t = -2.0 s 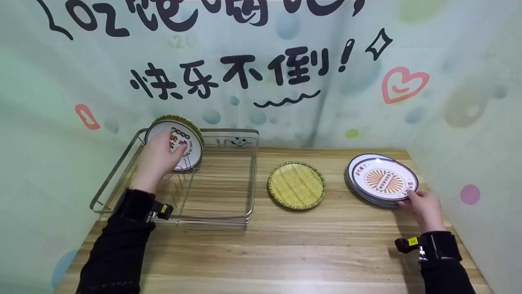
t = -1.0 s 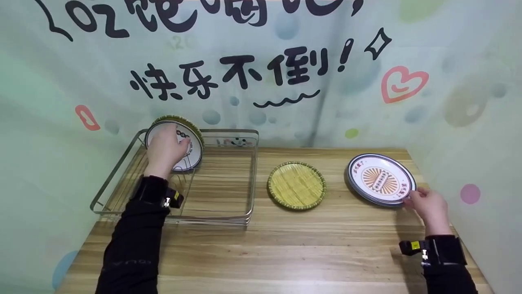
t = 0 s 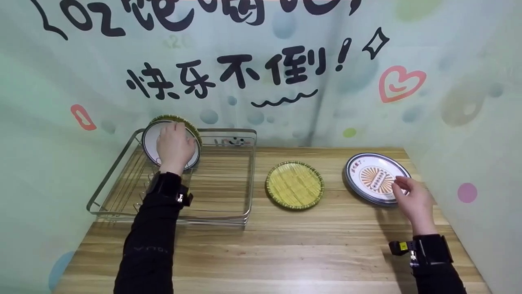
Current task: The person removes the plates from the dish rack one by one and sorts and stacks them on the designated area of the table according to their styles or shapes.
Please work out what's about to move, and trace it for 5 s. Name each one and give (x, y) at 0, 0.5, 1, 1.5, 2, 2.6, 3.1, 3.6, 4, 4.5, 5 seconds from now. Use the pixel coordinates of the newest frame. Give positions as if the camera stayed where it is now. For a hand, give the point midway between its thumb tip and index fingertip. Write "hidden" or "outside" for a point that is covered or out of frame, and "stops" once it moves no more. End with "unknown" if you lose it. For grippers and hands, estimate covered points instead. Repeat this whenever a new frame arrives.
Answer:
white plate with red Chinese characters: (171, 145) (171, 145) (171, 145) (171, 145) (169, 147) (167, 152) (169, 150) (176, 140) (184, 135) (198, 131) (207, 132)
left hand: (186, 127) (188, 125) (191, 127) (191, 125) (186, 129) (169, 131) (162, 131) (160, 120) (165, 117) (173, 112) (181, 115)
right hand: (394, 175) (379, 176) (368, 181) (362, 183) (360, 183) (356, 181) (353, 180) (350, 179) (347, 180) (344, 180) (341, 180)

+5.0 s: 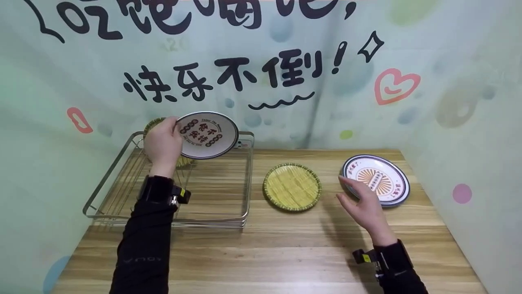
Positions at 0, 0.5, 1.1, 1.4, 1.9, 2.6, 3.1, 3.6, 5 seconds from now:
white plate with red Chinese characters: (205, 135) (210, 132) (223, 133) (228, 132) (234, 133) (253, 134) (270, 142) (279, 147) (303, 150)
left hand: (178, 117) (181, 122) (193, 125) (198, 127) (204, 129) (221, 125) (236, 130) (245, 134) (246, 148)
right hand: (338, 181) (334, 180) (325, 179) (324, 177) (320, 175) (310, 171) (303, 164) (304, 164) (325, 164)

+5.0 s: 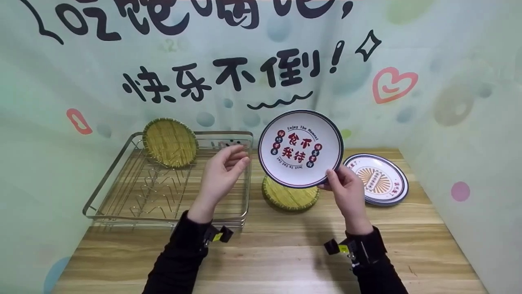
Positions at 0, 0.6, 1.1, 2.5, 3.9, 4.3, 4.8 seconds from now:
white plate with red Chinese characters: (301, 149) (309, 151) (319, 153) (339, 160) (374, 172) (380, 175) (381, 177)
left hand: (245, 147) (239, 156) (238, 160) (228, 168) (212, 175) (207, 176) (202, 176)
right hand: (324, 163) (330, 165) (340, 167) (360, 172) (392, 183) (397, 187) (396, 186)

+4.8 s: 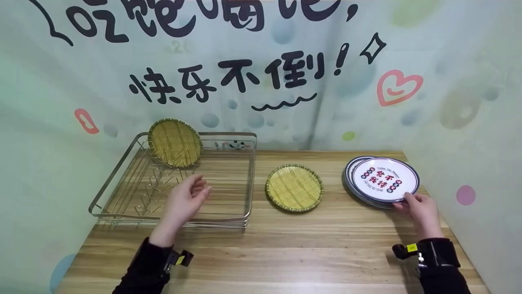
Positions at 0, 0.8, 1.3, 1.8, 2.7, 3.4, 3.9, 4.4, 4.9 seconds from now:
left hand: (206, 176) (206, 171) (208, 171) (210, 158) (203, 130) (202, 124) (201, 127) (202, 131) (195, 130)
right hand: (400, 189) (400, 194) (399, 196) (395, 188) (382, 182) (367, 182) (356, 182) (349, 185) (344, 185)

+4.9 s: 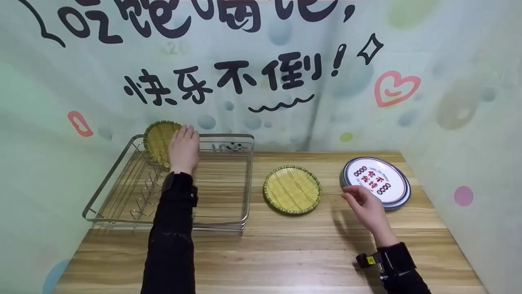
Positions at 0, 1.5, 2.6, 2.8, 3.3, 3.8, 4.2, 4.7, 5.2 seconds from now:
woven bamboo-pattern plate: (171, 145) (168, 150) (168, 151) (169, 151) (168, 143) (167, 139) (173, 133) (187, 130) (199, 132)
left hand: (191, 132) (176, 133) (168, 137) (168, 135) (161, 126) (155, 123) (156, 120) (162, 117) (168, 122)
right hand: (342, 187) (338, 186) (320, 186) stops

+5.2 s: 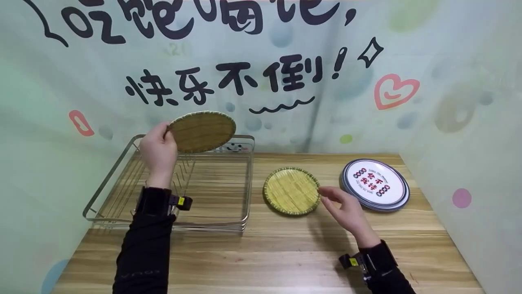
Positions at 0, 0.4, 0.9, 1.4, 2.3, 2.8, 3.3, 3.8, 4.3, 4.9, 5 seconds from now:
woven bamboo-pattern plate: (201, 132) (212, 135) (222, 139) (239, 145) (264, 162) (276, 172) (286, 173) (295, 167) (302, 164) (303, 171) (303, 174)
left hand: (170, 123) (182, 126) (192, 131) (207, 137) (232, 149) (243, 158) (249, 163) (244, 166) (241, 170) stops
right hand: (319, 189) (318, 188) (314, 185) (310, 182) (300, 180) (303, 183) (315, 180) (323, 174) (328, 172) (327, 177) (326, 177)

